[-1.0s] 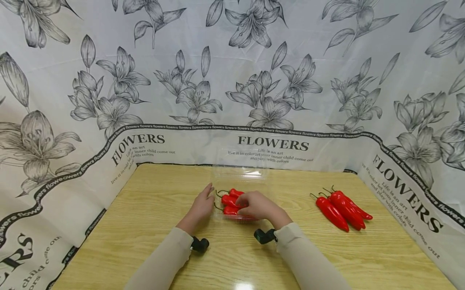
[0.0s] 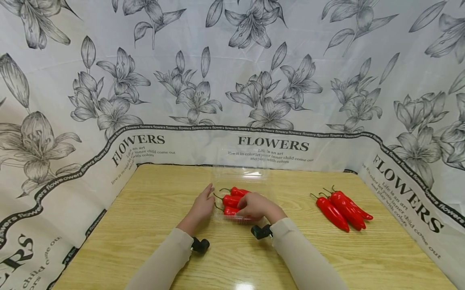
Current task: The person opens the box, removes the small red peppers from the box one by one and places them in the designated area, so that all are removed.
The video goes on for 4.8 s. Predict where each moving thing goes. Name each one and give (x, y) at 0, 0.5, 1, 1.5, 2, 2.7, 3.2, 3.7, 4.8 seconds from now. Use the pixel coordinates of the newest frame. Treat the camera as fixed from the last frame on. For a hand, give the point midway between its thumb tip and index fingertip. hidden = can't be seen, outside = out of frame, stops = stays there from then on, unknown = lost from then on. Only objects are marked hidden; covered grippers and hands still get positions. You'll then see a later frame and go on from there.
red pepper: (235, 213) (237, 212) (239, 213) (244, 209) (252, 198) (269, 191) (287, 188) (306, 188) (349, 189)
right hand: (244, 213) (246, 213) (247, 214) (248, 207) (255, 196) (272, 188) (291, 185) (311, 184) (355, 185)

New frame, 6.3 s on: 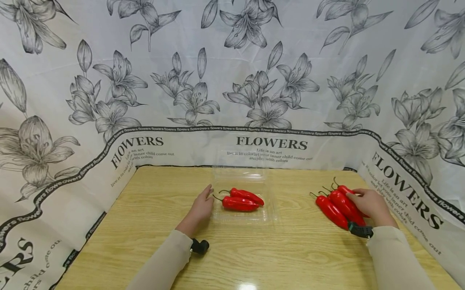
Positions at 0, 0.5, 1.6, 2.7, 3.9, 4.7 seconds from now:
red pepper: (349, 193) (349, 195) hidden (353, 203) stops
right hand: (357, 192) (356, 194) (331, 179) (289, 180) (255, 195) (245, 199)

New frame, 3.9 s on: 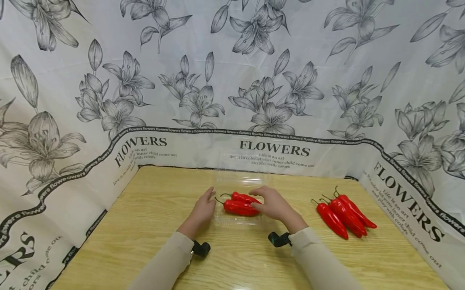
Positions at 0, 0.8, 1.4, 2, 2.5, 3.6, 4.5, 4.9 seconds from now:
red pepper: (240, 208) (238, 208) (237, 207) (235, 209) (237, 208) (254, 198) (277, 195) (289, 196)
right hand: (258, 199) (247, 202) (242, 205) (240, 209) (243, 207) (258, 195) (283, 192) (295, 193)

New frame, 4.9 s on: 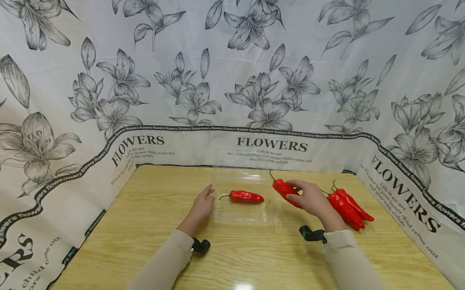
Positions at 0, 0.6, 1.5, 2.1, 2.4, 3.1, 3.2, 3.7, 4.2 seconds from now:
red pepper: (287, 192) (308, 188) (336, 185) (343, 190) (344, 193) (345, 196) (344, 197) (344, 204) (343, 207)
right hand: (293, 188) (315, 186) (343, 184) (352, 189) (353, 191) (355, 194) (354, 194) (352, 198) (351, 201)

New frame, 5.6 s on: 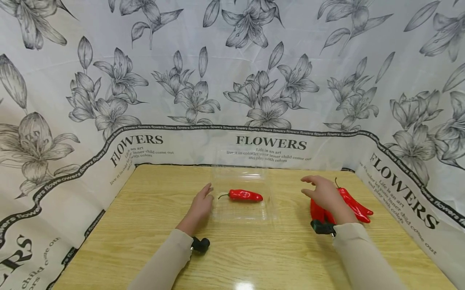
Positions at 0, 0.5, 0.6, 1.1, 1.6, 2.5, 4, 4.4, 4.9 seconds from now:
red pepper: (246, 196) (246, 196) (246, 196) (246, 196) (246, 196) (243, 200) (268, 183) (284, 182) (312, 179)
right hand: (307, 185) (285, 183) (281, 184) (262, 189) (254, 193) (250, 198) (275, 181) (292, 181) (320, 178)

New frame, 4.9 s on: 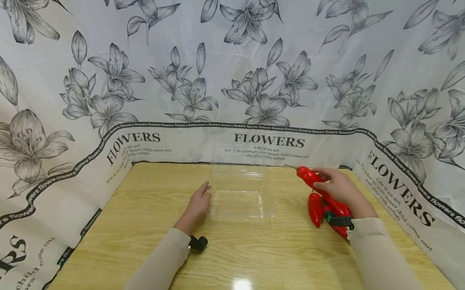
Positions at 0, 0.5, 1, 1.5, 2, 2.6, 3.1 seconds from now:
red pepper: (311, 178) (338, 183) (354, 202) (359, 213) stops
right hand: (318, 177) (344, 182) (360, 198) (365, 208) (367, 212) (365, 209) (357, 202)

